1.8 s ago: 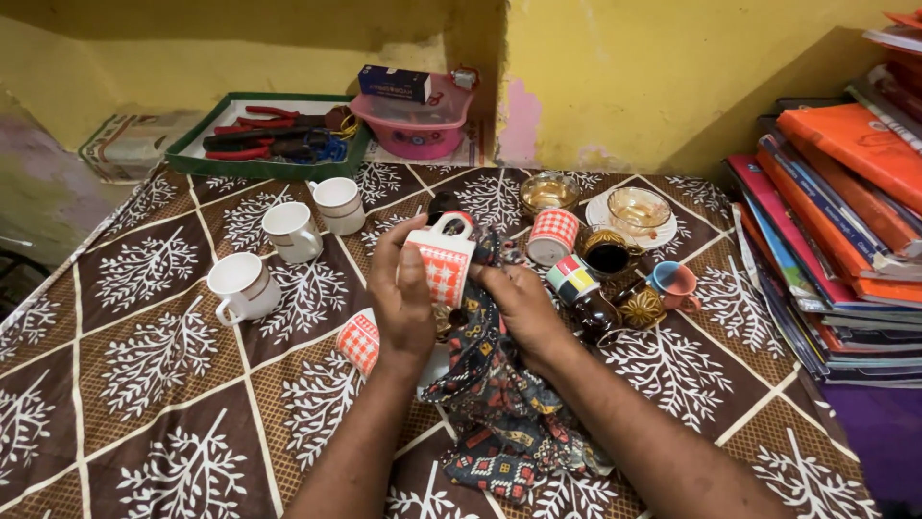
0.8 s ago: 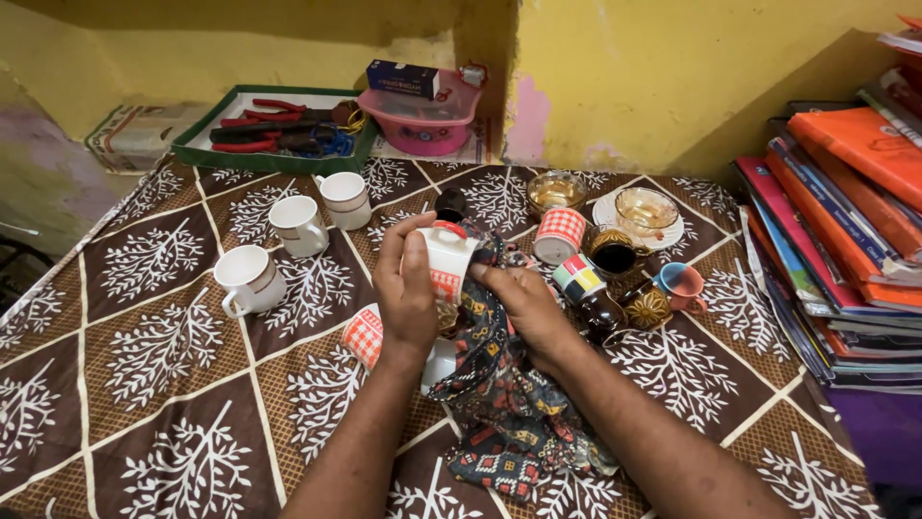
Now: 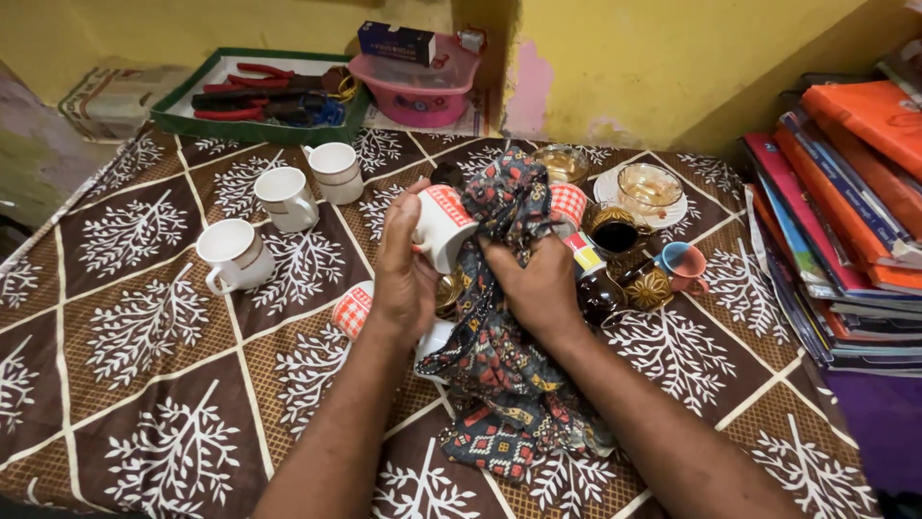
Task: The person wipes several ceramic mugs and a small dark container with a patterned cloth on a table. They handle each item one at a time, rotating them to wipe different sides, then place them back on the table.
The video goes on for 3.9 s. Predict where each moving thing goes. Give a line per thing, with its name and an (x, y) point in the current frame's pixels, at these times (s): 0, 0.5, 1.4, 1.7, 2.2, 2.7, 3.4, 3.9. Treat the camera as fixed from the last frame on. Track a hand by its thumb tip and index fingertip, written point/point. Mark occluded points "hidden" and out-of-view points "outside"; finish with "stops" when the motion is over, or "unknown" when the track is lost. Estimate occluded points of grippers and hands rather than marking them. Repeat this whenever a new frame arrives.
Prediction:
white mug with red checkered pattern: (444, 226) (446, 236) (447, 258) (456, 254) (456, 265) (458, 254) (452, 264) hidden
dark patterned cloth: (497, 346) (505, 341) (489, 362) (490, 351) (490, 362) (490, 352) (487, 357) (484, 377)
left hand: (403, 205)/(427, 187) (424, 223)/(434, 195) (434, 240)/(430, 197) (430, 244)/(434, 195) (439, 244)/(442, 197) (432, 243)/(436, 189) (436, 241)/(439, 204) (422, 236)/(441, 205)
right hand: (488, 245)/(487, 243) (528, 215)/(513, 220) (488, 253)/(483, 219) (506, 237)/(502, 237) (495, 248)/(483, 235) (512, 238)/(484, 231) (482, 255)/(474, 245) (464, 273)/(477, 238)

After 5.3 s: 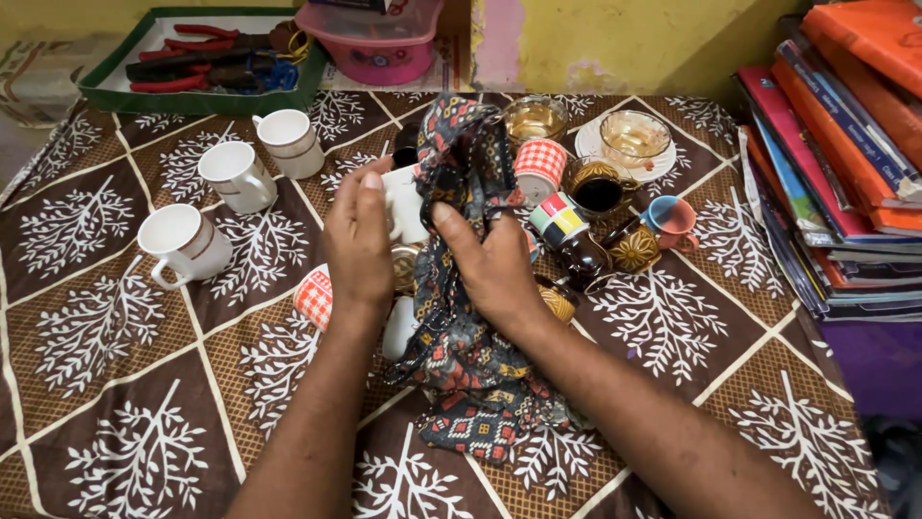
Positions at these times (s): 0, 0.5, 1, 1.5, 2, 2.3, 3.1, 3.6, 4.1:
white mug with red checkered pattern: (406, 205) (409, 210) (412, 217) (408, 213) (411, 217) (409, 212) (403, 216) (390, 194) (397, 218)
dark patterned cloth: (457, 320) (449, 336) (456, 323) (453, 328) (455, 323) (451, 320) (452, 319) (445, 337) (446, 329)
left hand: (371, 181)/(389, 165) (382, 186)/(407, 171) (373, 179)/(407, 175) (384, 182)/(414, 179) (377, 177)/(405, 174) (378, 171)/(399, 179) (360, 177)/(398, 176) (362, 175)/(393, 175) (358, 176)/(391, 171)
right hand: (442, 212)/(437, 207) (422, 232)/(432, 197) (452, 202)/(433, 222) (436, 220)/(431, 225) (449, 211)/(426, 203) (440, 211)/(439, 238) (442, 209)/(420, 205) (418, 236)/(419, 235) (429, 225)/(428, 234)

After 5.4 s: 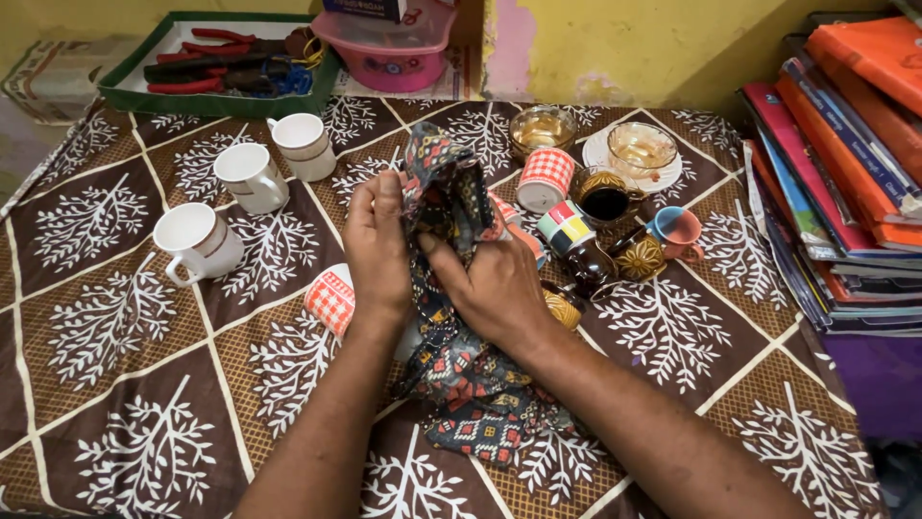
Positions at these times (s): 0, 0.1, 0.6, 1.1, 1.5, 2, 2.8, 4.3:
white mug with red checkered pattern: (411, 214) (411, 213) (397, 206) (408, 220) (412, 220) (397, 210) (378, 204) (406, 207)
dark patterned cloth: (457, 342) (457, 335) (453, 347) (459, 342) (457, 344) (466, 330) (489, 322) (475, 332)
left hand: (386, 178)/(407, 183) (382, 181)/(404, 183) (371, 182)/(400, 177) (361, 182)/(397, 174) (383, 177)/(395, 173) (341, 175)/(378, 162) (310, 173)/(359, 154) (368, 168)/(393, 149)
right hand: (432, 243)/(438, 245) (439, 233)/(443, 252) (417, 248)/(441, 207) (441, 228)/(445, 244) (434, 237)/(443, 249) (467, 219)/(458, 244) (513, 176)/(548, 202) (466, 221)/(476, 217)

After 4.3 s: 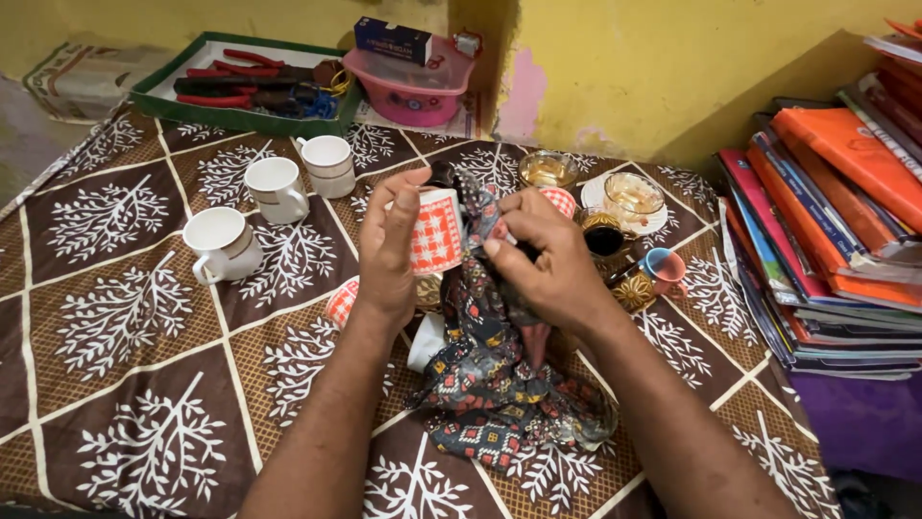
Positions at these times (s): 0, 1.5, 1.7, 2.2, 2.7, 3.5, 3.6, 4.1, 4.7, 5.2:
left hand: (406, 193)/(425, 178) (473, 228)/(445, 194) (476, 233)/(444, 197) (440, 207)/(421, 184) (464, 226)/(444, 195) (446, 214)/(426, 191) (444, 213)/(424, 190) (466, 233)/(424, 197) (400, 197)/(411, 188) (404, 193)/(443, 196)
right hand: (491, 247)/(498, 244) (491, 250)/(495, 233) (488, 244)/(509, 247) (488, 242)/(478, 239) (487, 246)/(475, 233) (493, 229)/(482, 246) (486, 247)/(479, 241) (485, 242)/(474, 243) (479, 249)/(479, 253) (492, 244)/(482, 236)

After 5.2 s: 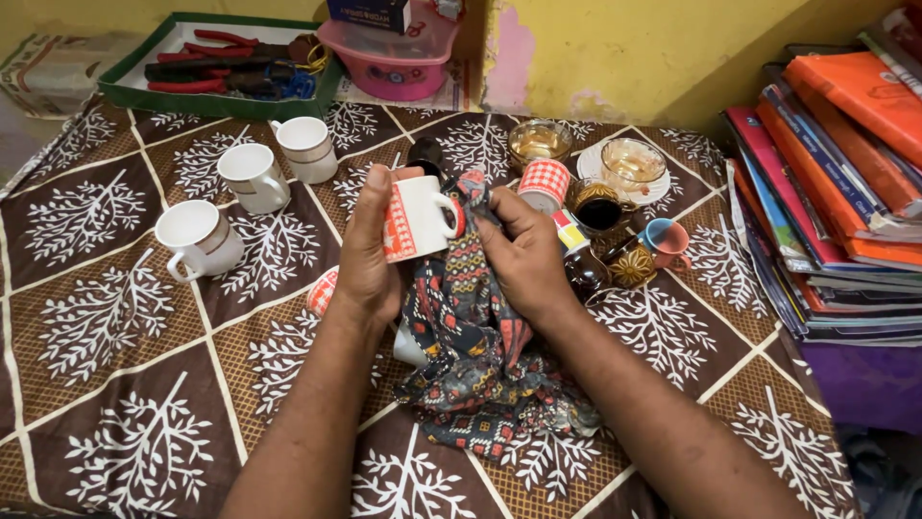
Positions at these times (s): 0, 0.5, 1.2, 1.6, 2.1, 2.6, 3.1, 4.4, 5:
white mug with red checkered pattern: (413, 218) (414, 219) (425, 246) (420, 262) (436, 219) (429, 209) (434, 222) (419, 216) (443, 238)
dark patterned cloth: (470, 334) (469, 336) (482, 336) (484, 355) (477, 341) (493, 323) (504, 325) (468, 349) (471, 360)
left hand: (373, 171)/(419, 172) (377, 175)/(420, 175) (409, 195)/(430, 161) (380, 176)/(436, 179) (426, 192)/(438, 170) (398, 180)/(425, 159) (426, 199)/(434, 169) (385, 183)/(411, 181) (417, 200)/(437, 197)
right hand: (473, 221)/(463, 212) (484, 224)/(465, 206) (474, 209)/(459, 191) (438, 256)/(439, 205) (458, 216)/(473, 181) (490, 223)/(498, 234) (491, 191)/(488, 211) (470, 224)/(447, 196) (475, 208)/(454, 175)

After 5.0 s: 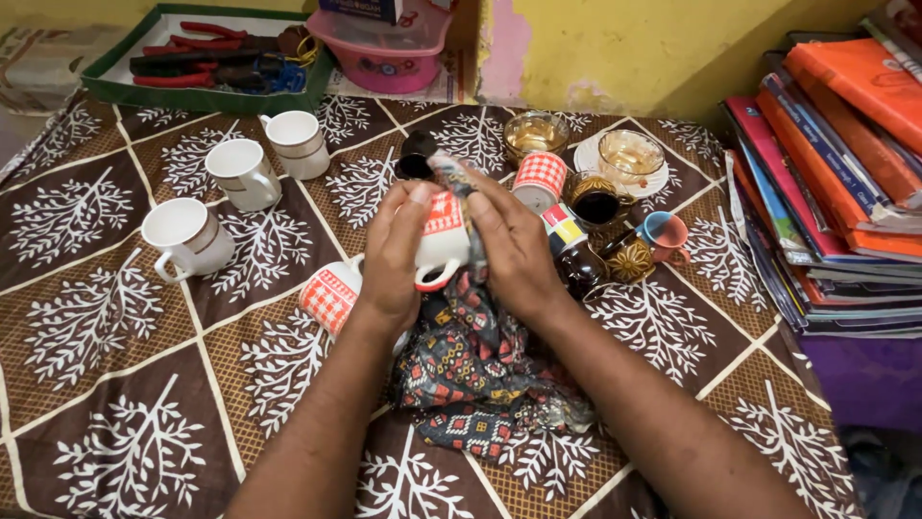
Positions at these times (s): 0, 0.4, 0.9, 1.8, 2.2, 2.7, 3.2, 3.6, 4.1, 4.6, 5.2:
white mug with red checkered pattern: (442, 232) (418, 206) (449, 230) (417, 228) (410, 211) (383, 192) (429, 230) (400, 195) (409, 185) (398, 186) (396, 188)
dark patterned cloth: (471, 356) (458, 354) (473, 355) (472, 351) (465, 340) (473, 346) (480, 349) (466, 341) (452, 340) (453, 346) (456, 355)
left hand: (416, 193)/(437, 190) (384, 175)/(406, 169) (425, 191)/(443, 195) (390, 182)/(418, 173) (373, 171)/(406, 172) (335, 163)/(365, 161) (410, 185)/(434, 167) (356, 173)/(378, 166) (370, 170)/(388, 156) (365, 167)/(388, 162) (369, 171)/(397, 171)
right hand: (476, 201)/(454, 167) (460, 227)/(453, 179) (487, 196)/(458, 169) (429, 165)/(400, 157) (439, 174)/(420, 150) (443, 226)/(416, 181) (444, 183)/(423, 170) (442, 179)/(417, 171) (451, 161)/(416, 172) (434, 176)/(428, 164) (420, 219)/(417, 180)

